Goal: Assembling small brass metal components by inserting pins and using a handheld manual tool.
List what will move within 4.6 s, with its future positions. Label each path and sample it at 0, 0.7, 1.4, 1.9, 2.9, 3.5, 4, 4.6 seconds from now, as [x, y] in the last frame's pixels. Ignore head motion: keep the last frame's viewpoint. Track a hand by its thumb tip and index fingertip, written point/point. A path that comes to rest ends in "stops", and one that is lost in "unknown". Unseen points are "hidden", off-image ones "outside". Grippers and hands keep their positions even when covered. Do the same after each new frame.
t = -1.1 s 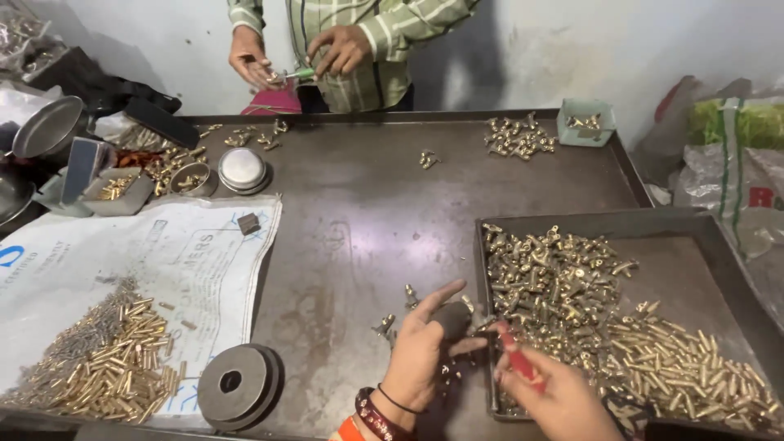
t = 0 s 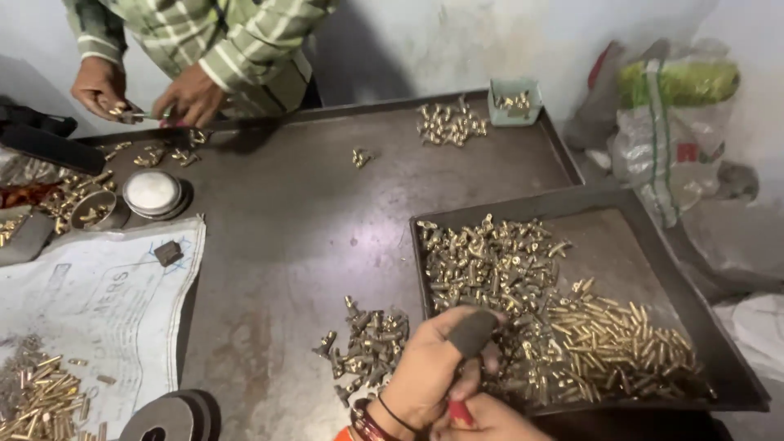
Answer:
red-handled hand tool: [459, 412] [559, 248] [450, 382] [435, 394] [559, 279] [489, 354] [454, 434] [490, 381]
small brass fitting: hidden hidden [404, 357] [415, 372] hidden hidden hidden hidden
small brass fitting: hidden hidden hidden hidden hidden [448, 326] [433, 400] hidden
left hand: [472, 327]/[490, 314] [406, 361]/[416, 334] [390, 348]/[405, 313] [410, 330]/[418, 292] [441, 354]/[455, 331] [434, 307]/[444, 294] [438, 319]/[456, 335] [457, 340]/[471, 322]
right hand: [449, 427]/[448, 422] [562, 259]/[574, 249] [451, 397]/[456, 361] [435, 414]/[441, 398] [550, 296]/[552, 294] [487, 361]/[493, 363] [437, 436]/[436, 430] [473, 390]/[486, 399]

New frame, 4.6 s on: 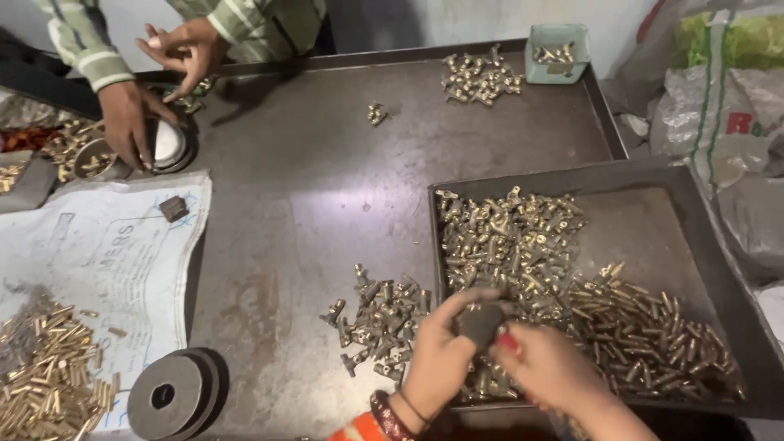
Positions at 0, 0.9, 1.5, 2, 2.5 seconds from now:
red-handled hand tool: [508, 343] [573, 236] [604, 238] [477, 355] [460, 347]
left hand: [481, 304]/[496, 285] [475, 304]/[493, 291] [461, 316]/[473, 316] [427, 279]/[442, 268] [430, 286]/[455, 300]
right hand: [490, 351]/[502, 360] [581, 257]/[594, 250] [601, 258]/[616, 236] [467, 376]/[473, 354] [450, 362]/[455, 357]

